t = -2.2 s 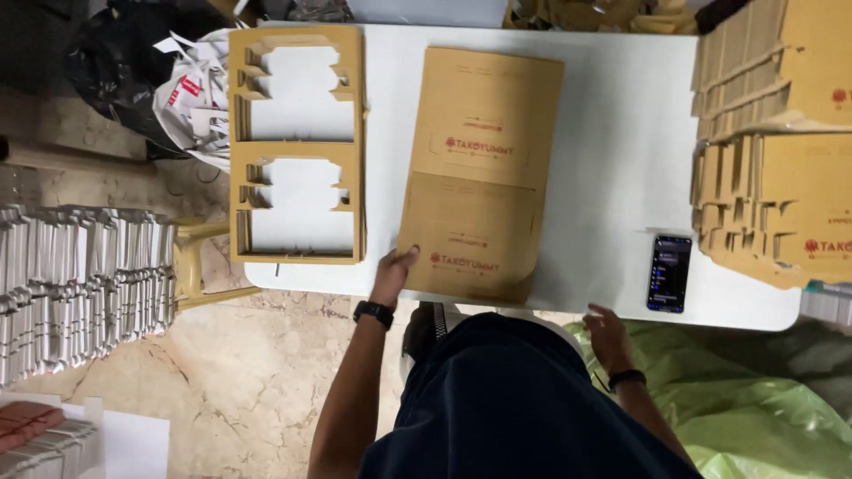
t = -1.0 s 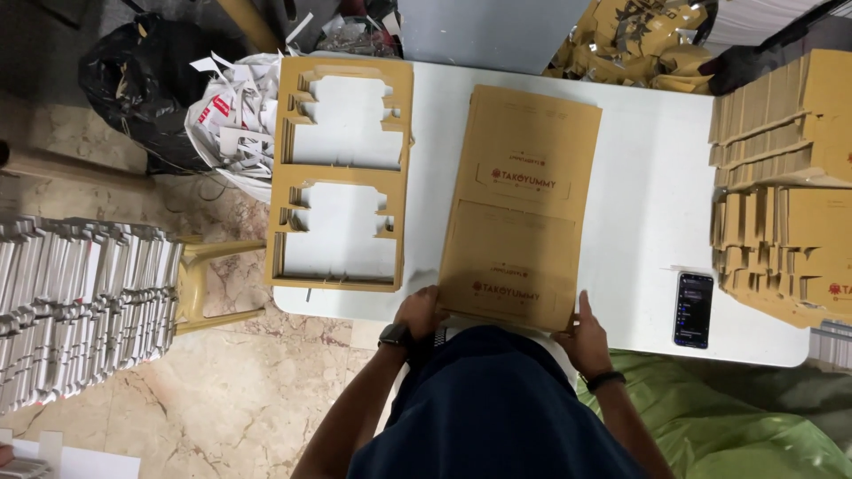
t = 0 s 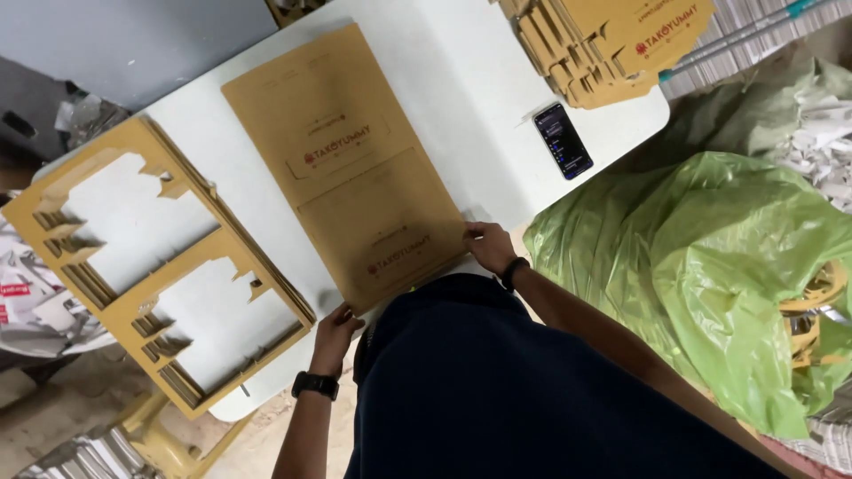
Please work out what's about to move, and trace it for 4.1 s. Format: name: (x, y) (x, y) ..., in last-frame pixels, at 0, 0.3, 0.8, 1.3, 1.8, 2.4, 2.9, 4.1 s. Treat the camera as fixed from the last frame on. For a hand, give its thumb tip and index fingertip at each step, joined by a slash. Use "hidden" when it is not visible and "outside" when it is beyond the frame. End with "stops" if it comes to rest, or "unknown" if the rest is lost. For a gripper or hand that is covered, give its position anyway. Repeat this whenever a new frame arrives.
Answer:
left hand: (371, 319)/(355, 297) (362, 320)/(370, 306) (366, 312)/(350, 298) (363, 309)/(347, 298) (355, 307)/(353, 298) (362, 278)/(345, 282) (353, 287)/(341, 279) (370, 313)/(351, 300)
right hand: (463, 242)/(463, 228) (467, 240)/(460, 232) (459, 240)/(464, 228) (461, 240)/(465, 228) (458, 241)/(466, 231) (459, 239)/(465, 227) (460, 225)/(456, 219) (476, 257)/(471, 221)

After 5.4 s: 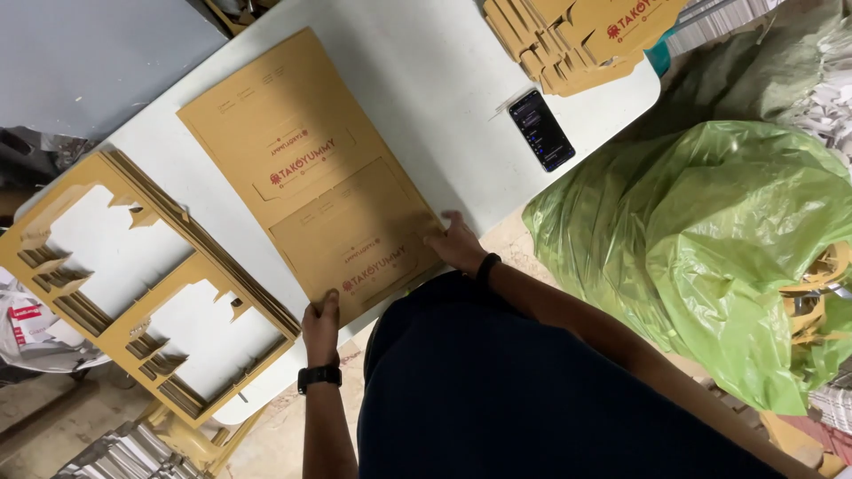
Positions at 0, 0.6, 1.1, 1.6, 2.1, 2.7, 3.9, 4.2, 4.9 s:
stack of brown printed cardboard sheets: (317, 184) (321, 186) (313, 191) (307, 182) (300, 137) (281, 128) (330, 194) (334, 202) (337, 207)
left hand: (339, 289)/(330, 299) (325, 287)/(308, 293) (299, 279)/(300, 274) (286, 270)/(247, 245) (250, 161)/(244, 171) (241, 179)/(240, 188) (334, 294)/(327, 284) (338, 303)/(331, 291) (379, 344)/(329, 311)
right hand: (420, 238)/(440, 222) (418, 238)/(438, 225) (446, 199)/(430, 183) (390, 161)/(384, 160) (325, 84)/(335, 90) (340, 92)/(346, 95) (439, 219)/(445, 197) (443, 231)/(449, 208) (460, 281)/(429, 242)

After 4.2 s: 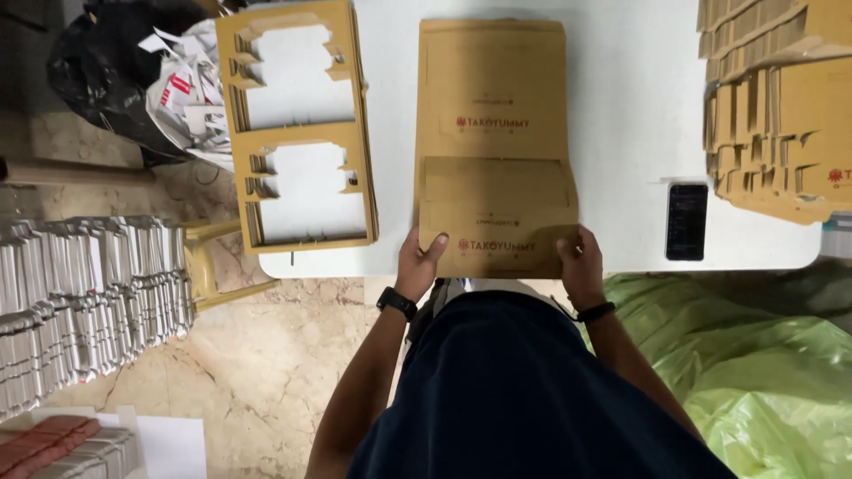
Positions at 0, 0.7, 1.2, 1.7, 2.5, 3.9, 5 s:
left hand: (446, 232)/(439, 221) (442, 291)/(420, 237) (445, 259)/(431, 257) (429, 261)/(425, 262) (445, 278)/(425, 257) (435, 291)/(419, 238) (482, 267)/(479, 266)
right hand: (556, 241)/(570, 228) (539, 291)/(537, 241) (478, 255)/(487, 252) (430, 255)/(450, 265) (473, 259)/(482, 262) (535, 289)/(537, 244) (498, 60)/(496, 36)

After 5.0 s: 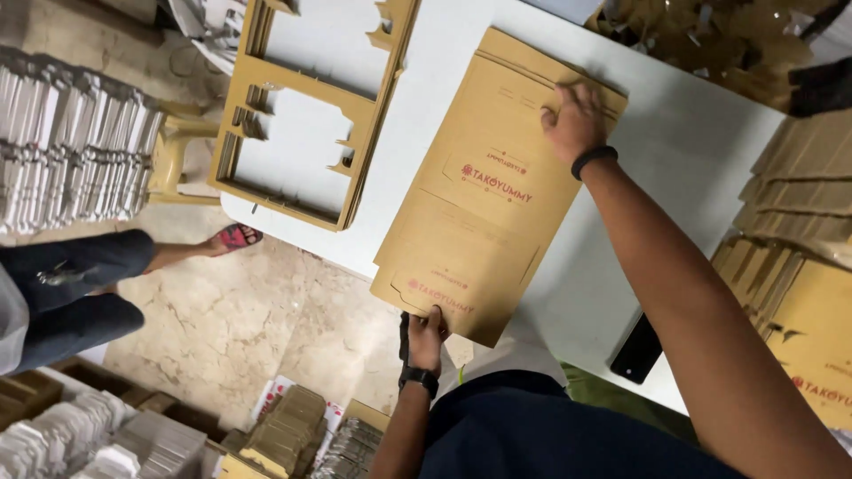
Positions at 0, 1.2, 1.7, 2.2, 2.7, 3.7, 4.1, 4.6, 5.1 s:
stack of brown printed cardboard sheets: (490, 197) (493, 197) (490, 193) (487, 196) (481, 193) (471, 199) (482, 193) (490, 193) (501, 194)
left hand: (436, 306)/(435, 301) (437, 303)/(437, 311) (435, 307)/(432, 311) (434, 306)/(428, 304) (428, 293)/(430, 288) (421, 300)/(417, 309) (383, 273)/(378, 264) (403, 281)/(397, 287) (353, 285)/(341, 283)
right hand: (547, 110)/(558, 84) (547, 93)/(559, 81) (547, 90)/(556, 83) (482, 191)/(483, 192) (436, 301)/(457, 303) (429, 298)/(450, 299) (431, 293)/(450, 295) (408, 287)/(419, 298) (409, 282)/(416, 293)

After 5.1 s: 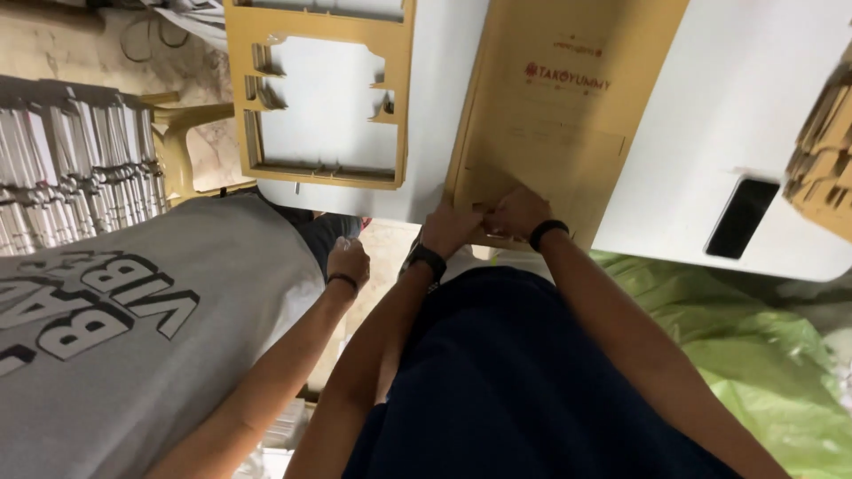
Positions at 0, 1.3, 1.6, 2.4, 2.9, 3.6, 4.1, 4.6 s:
stack of brown printed cardboard sheets: (559, 104) (551, 118) (552, 114) (554, 111) (544, 117) (540, 125) (534, 125) (540, 121)
left hand: (419, 245)/(403, 246) (492, 184)/(447, 189) (479, 187)/(454, 206) (480, 170)/(454, 194) (472, 176)/(451, 200) (469, 195)/(452, 206) (472, 186)/(452, 194) (479, 171)/(468, 186)
right hand: (483, 227)/(493, 236) (487, 222)/(501, 238) (481, 168)/(493, 200) (473, 201)/(491, 220) (475, 209)/(487, 216) (484, 210)/(484, 221) (474, 221)/(473, 226) (482, 206)/(490, 213)

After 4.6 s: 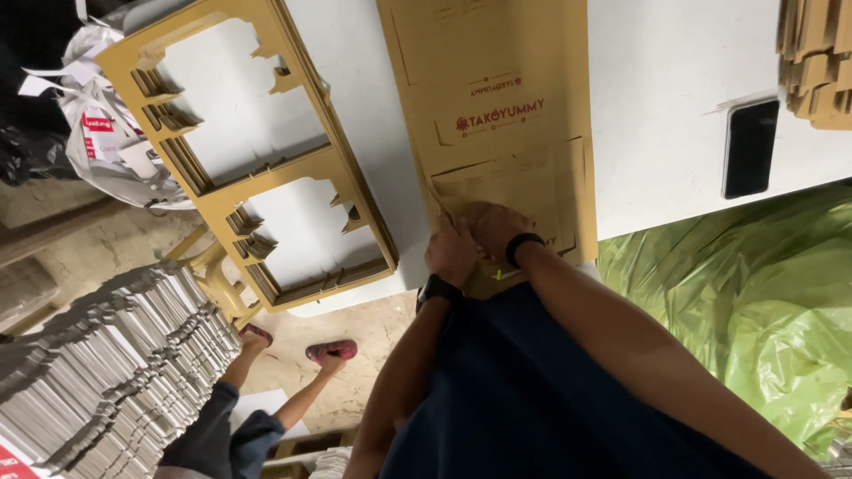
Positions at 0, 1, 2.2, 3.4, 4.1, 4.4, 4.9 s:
left hand: (460, 219)/(458, 233) (458, 232)/(457, 218) (578, 195)/(538, 142) (563, 245)/(542, 164) (563, 242)/(543, 164) (576, 213)/(542, 158) (563, 206)/(531, 155)
right hand: (481, 239)/(492, 239) (581, 206)/(598, 213) (582, 217)/(588, 225) (555, 226)/(548, 233) (569, 216)/(576, 224) (573, 210)/(583, 221) (562, 207)/(580, 218)

